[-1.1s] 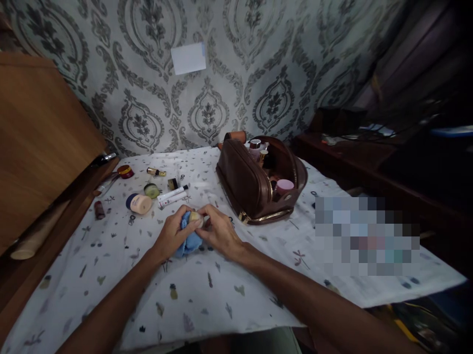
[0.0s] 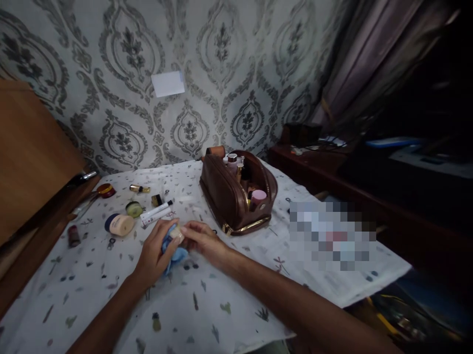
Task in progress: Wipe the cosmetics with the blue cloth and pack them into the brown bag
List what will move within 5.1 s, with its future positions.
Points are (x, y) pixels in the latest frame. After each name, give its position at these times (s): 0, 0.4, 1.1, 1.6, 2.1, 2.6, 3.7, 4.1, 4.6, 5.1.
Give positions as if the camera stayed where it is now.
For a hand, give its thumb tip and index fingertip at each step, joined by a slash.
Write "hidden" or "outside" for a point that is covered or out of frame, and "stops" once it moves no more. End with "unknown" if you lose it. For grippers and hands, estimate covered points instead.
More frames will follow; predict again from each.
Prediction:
blue cloth: (174, 253) (173, 259) (170, 265) (173, 258) (205, 197) (231, 199) stops
small pale yellow jar: (177, 233) (176, 239) (176, 246) (176, 239) (234, 208) (282, 166) hidden hidden hidden hidden
left hand: (176, 235)/(180, 221) (171, 232)/(176, 224) (171, 230)/(178, 224) (164, 228)/(165, 220) (203, 192)/(209, 189) (233, 202)/(245, 192) (226, 204)/(247, 190) (226, 204)/(246, 190) (233, 202)/(244, 192) (234, 202)/(245, 192)
right hand: (180, 228)/(183, 234) (172, 261)/(177, 238) (166, 260)/(174, 241) (169, 245)/(182, 241) (250, 188)/(226, 214) (283, 171)/(279, 157) (232, 175)/(223, 176) (230, 174)/(221, 176) (236, 180)/(231, 180) (236, 180)/(231, 180)

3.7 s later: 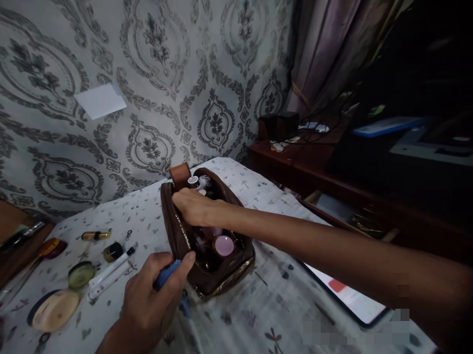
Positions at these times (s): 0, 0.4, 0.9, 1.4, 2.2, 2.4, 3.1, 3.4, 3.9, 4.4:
blue cloth: (169, 274) (169, 274) (169, 274) (170, 273) (171, 274) (169, 276) (133, 308) (25, 272) (26, 289) (28, 305)
left hand: (172, 274)/(194, 253) (172, 275)/(192, 253) (176, 276)/(191, 256) (177, 276)/(192, 256) (179, 274)/(193, 254) (179, 276)/(190, 254) (125, 311)/(136, 300) (20, 276)/(33, 268) (26, 279)/(30, 272) (24, 302)/(19, 289)
right hand: (187, 213)/(178, 214) (184, 213)/(176, 214) (194, 218)/(190, 216) (195, 217)/(191, 216) (195, 215)/(193, 214) (196, 213)/(194, 214) (102, 333)/(127, 328) (104, 348)/outside (126, 338)/(138, 351) (128, 340)/(142, 351)

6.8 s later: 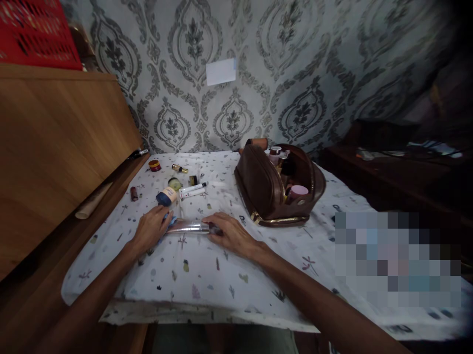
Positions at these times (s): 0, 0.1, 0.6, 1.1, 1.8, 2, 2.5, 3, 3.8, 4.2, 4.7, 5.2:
blue cloth: (171, 221) (177, 217) (178, 227) (196, 221) (188, 250) (203, 247) (200, 219) (200, 220) (218, 196) (279, 193) (295, 190) (281, 196)
shiny bronze cosmetic tube: (192, 228) (191, 228) (194, 229) (201, 226) (206, 237) (228, 229) (230, 222) (226, 219) (272, 197) (412, 186) outside (307, 145)
left hand: (171, 212)/(169, 219) (176, 210)/(174, 215) (183, 214)/(181, 221) (194, 211)/(191, 216) (201, 222)/(196, 234) (217, 219)/(215, 226) (206, 196)/(209, 195) (209, 195)/(205, 206) (228, 170)/(223, 182) (291, 163)/(279, 183) (295, 179)/(301, 180) (275, 186)/(290, 180)
right hand: (210, 235)/(201, 223) (206, 236)/(202, 223) (204, 236)/(202, 225) (205, 234)/(201, 222) (209, 220)/(219, 196) (213, 213)/(216, 206) (215, 219)/(213, 208) (220, 227)/(209, 215) (268, 222)/(256, 190) (384, 231)/(374, 195) (431, 197)/(412, 178) (309, 146)/(301, 144)

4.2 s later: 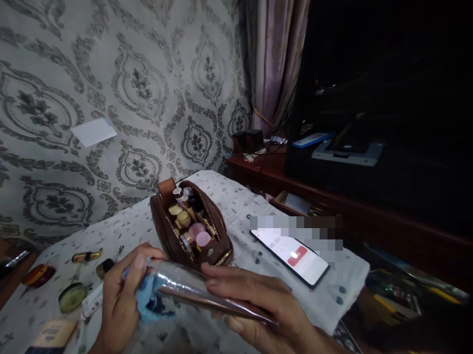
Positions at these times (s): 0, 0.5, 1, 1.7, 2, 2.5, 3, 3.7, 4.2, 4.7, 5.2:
blue cloth: (149, 298) (181, 261) (175, 271) (174, 272) (174, 271) (177, 271) (175, 272) (175, 258) (143, 241) (150, 243) (155, 239)
shiny bronze cosmetic tube: (207, 293) (240, 237) (176, 201) (169, 204) (166, 205) (171, 208) hidden hidden (181, 209) (187, 205) (177, 209)
left hand: (149, 248)/(161, 263) (178, 244)/(186, 240) (169, 257)/(179, 243) (169, 258)/(179, 242) (168, 257)/(178, 241) (169, 258)/(179, 239) (169, 260)/(179, 240) (173, 243)/(177, 244) (166, 231)/(168, 232) (172, 235)/(168, 232) (168, 224)/(171, 226)
right hand: (235, 327)/(209, 281) (256, 240)/(242, 220) (181, 197)/(177, 196) (165, 204)/(162, 198) (176, 189)/(170, 193) (168, 203)/(166, 195) (169, 203)/(167, 196) (171, 201)/(164, 194) (187, 198)/(177, 190) (195, 200)/(184, 189) (181, 199)/(175, 193)

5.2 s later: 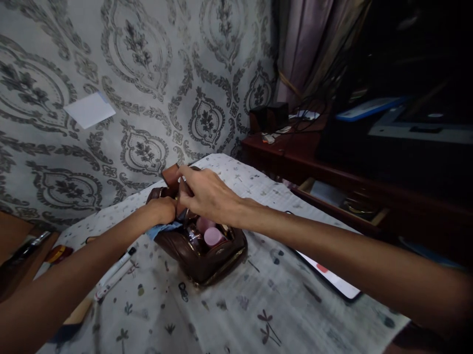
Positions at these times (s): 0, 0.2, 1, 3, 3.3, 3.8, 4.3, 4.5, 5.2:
blue cloth: (161, 230) (160, 232) (150, 245) (153, 226) (158, 220) (154, 220) (146, 218) (150, 224) (166, 252)
right hand: (185, 190)/(179, 182) (184, 201)/(178, 192) (176, 201)/(165, 189) (173, 191)/(171, 193) (210, 204)/(209, 213) (228, 214)/(223, 219) (228, 217)/(223, 222) (219, 222)/(215, 231) (151, 316)/(147, 336)

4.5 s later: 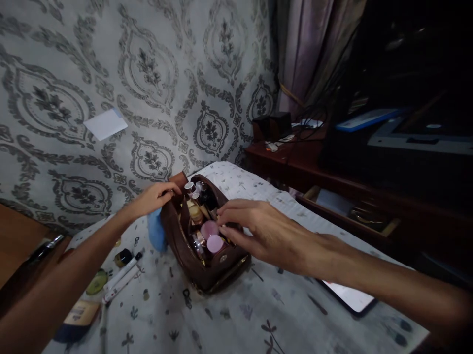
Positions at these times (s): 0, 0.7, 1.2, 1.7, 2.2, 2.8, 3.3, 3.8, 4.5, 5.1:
blue cloth: (156, 229) (170, 258) (146, 274) (119, 292) (126, 305) (111, 321) hidden hidden (130, 329) (114, 340)
slim white tube with white cap: (123, 281) (123, 281) (123, 281) (136, 281) (138, 293) (136, 297) (125, 312) (126, 298) (151, 286) (141, 317)
left hand: (173, 194)/(181, 196) (169, 259)/(170, 246) (128, 296)/(131, 295) (118, 298)/(121, 290) (121, 309)/(128, 296) (114, 321)/(123, 300) unknown
right hand: (219, 228)/(216, 237) (156, 313)/(152, 333) outside (137, 305)/(131, 294) (131, 322)/(128, 297) (130, 305)/(136, 305) (120, 336)/(126, 326) (127, 341)/(127, 324) (131, 310)/(133, 303) (129, 332)/(126, 331)

